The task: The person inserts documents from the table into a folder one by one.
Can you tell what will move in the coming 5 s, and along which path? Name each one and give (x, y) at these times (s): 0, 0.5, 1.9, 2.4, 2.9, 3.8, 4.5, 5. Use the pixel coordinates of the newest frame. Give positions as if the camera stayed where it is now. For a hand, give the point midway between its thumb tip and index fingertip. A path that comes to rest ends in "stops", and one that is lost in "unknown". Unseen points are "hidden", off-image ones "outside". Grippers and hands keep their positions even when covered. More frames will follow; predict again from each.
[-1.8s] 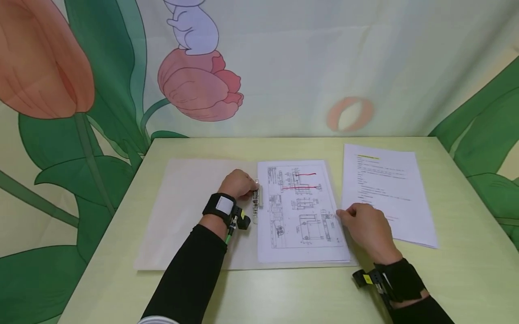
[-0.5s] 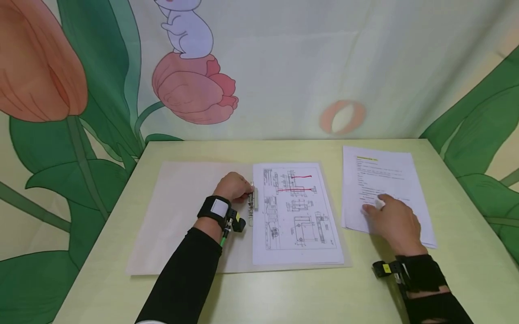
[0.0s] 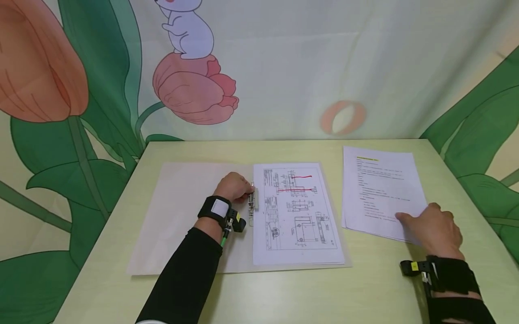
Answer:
text sheet with yellow highlighted heading: (384, 193) (384, 191) hidden (310, 189) (301, 206) (294, 210) stops

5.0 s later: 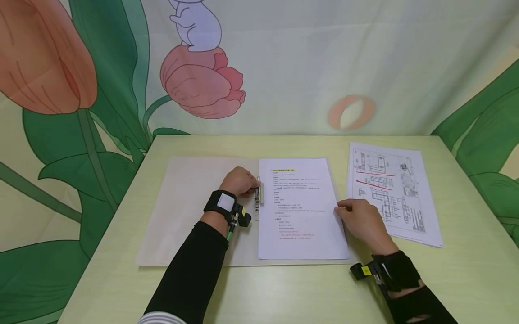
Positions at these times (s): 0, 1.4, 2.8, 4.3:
technical drawing sheet with two red lines: (391, 190) (401, 193) (393, 192) (392, 189)
right hand: (333, 206) (356, 199) (410, 212) (429, 215)

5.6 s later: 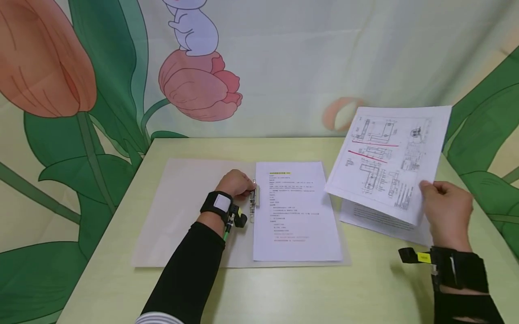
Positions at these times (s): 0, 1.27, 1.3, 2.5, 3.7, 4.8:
text sheet with green highlighted lines: (381, 216) (381, 216) (381, 216) (381, 216) (386, 190) (387, 192)

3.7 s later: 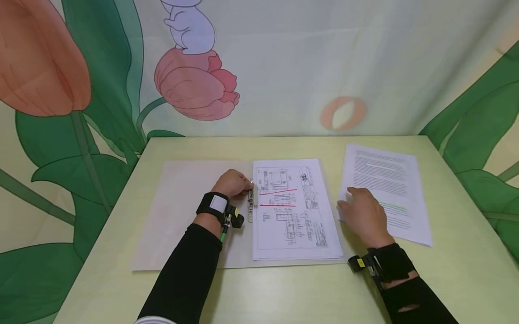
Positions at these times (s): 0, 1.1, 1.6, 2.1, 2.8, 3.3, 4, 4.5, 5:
text sheet with green highlighted lines: (384, 190) (383, 191) (383, 191) (379, 188) (383, 187) (385, 177) (336, 177) (307, 205) (303, 206)
right hand: (340, 196) (399, 213) (408, 210) (412, 205) (418, 202) (422, 188) (365, 195) (340, 212) (336, 212)

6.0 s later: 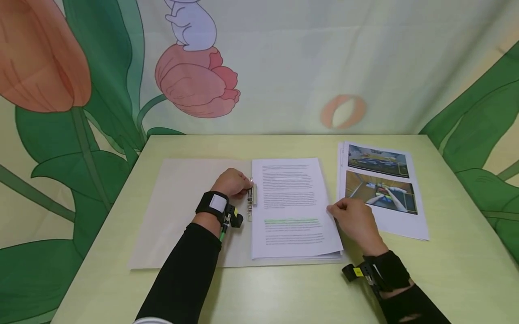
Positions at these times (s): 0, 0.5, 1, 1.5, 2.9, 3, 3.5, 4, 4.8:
sheet with two color photos: (381, 184) (381, 184) (381, 184) (381, 184) (381, 184) (381, 184) (381, 184) (386, 187) (392, 170)
right hand: (327, 210) (329, 208) (323, 205) (324, 202) (349, 196) (350, 197) (404, 201) (406, 205) (421, 181)

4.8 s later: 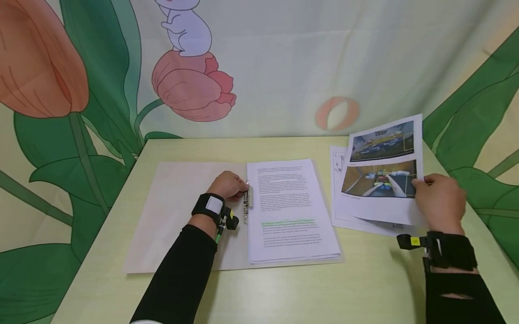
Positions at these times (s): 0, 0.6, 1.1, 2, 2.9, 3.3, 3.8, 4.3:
sheet with two color photos: (382, 169) (362, 154) (294, 204) (287, 206) stops
technical drawing sheet with short and long red lines: (339, 174) (339, 174) (339, 174) (339, 174) (339, 174) (339, 174) (380, 191) (374, 190)
right hand: (413, 180) (385, 177) (324, 211) (316, 212) (320, 209) (338, 195) (349, 198) (373, 193)

